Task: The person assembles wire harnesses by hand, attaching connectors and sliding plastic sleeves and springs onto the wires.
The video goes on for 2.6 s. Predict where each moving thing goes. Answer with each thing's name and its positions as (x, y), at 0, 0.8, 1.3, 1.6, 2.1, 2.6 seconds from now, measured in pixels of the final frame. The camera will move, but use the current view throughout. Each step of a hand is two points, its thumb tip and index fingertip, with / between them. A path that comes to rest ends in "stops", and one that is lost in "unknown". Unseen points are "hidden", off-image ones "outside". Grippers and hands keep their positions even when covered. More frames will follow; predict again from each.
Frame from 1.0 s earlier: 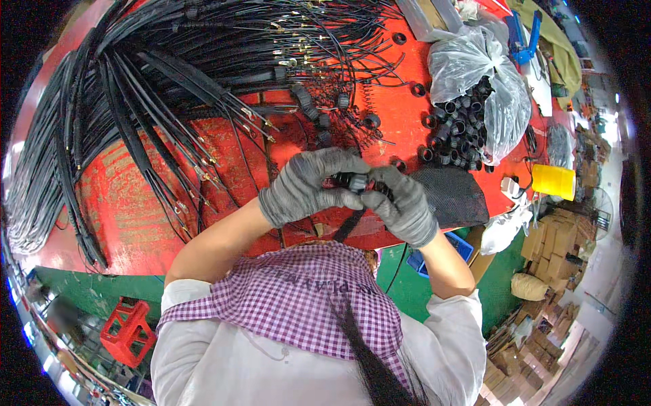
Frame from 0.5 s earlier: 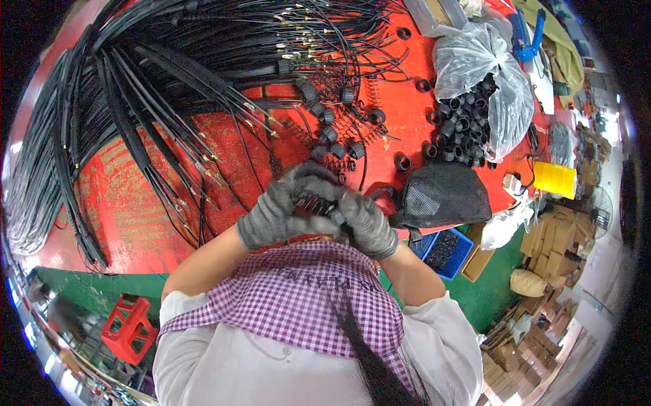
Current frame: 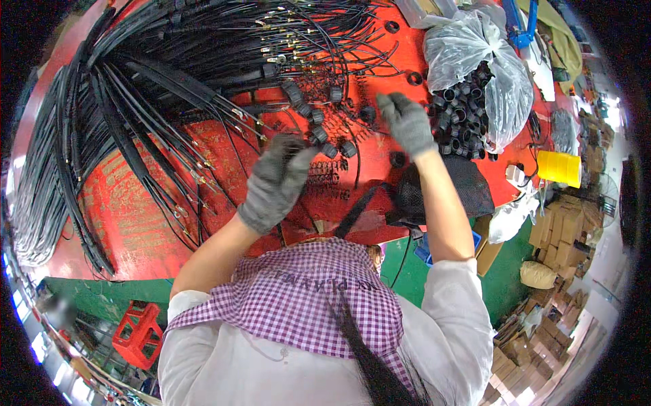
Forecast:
black cable connector with spring: (293, 148) hidden hidden (274, 159) stops
black plastic sleeve: (367, 114) (413, 129) (382, 185) (360, 206) (322, 243) hidden
black cable connector with spring: hidden hidden (343, 155) (327, 160) (298, 249) (285, 259)
left hand: (300, 154)/(300, 152) (367, 116)/(370, 109) (340, 156)/(344, 149) (324, 167)/(330, 150) (306, 278)/(312, 245) (298, 280)/(293, 240)
right hand: (368, 111)/(371, 109) (420, 115)/(410, 114) (372, 191)/(382, 165) (354, 187)/(355, 164) (319, 261)/(303, 235) (300, 252)/(278, 233)

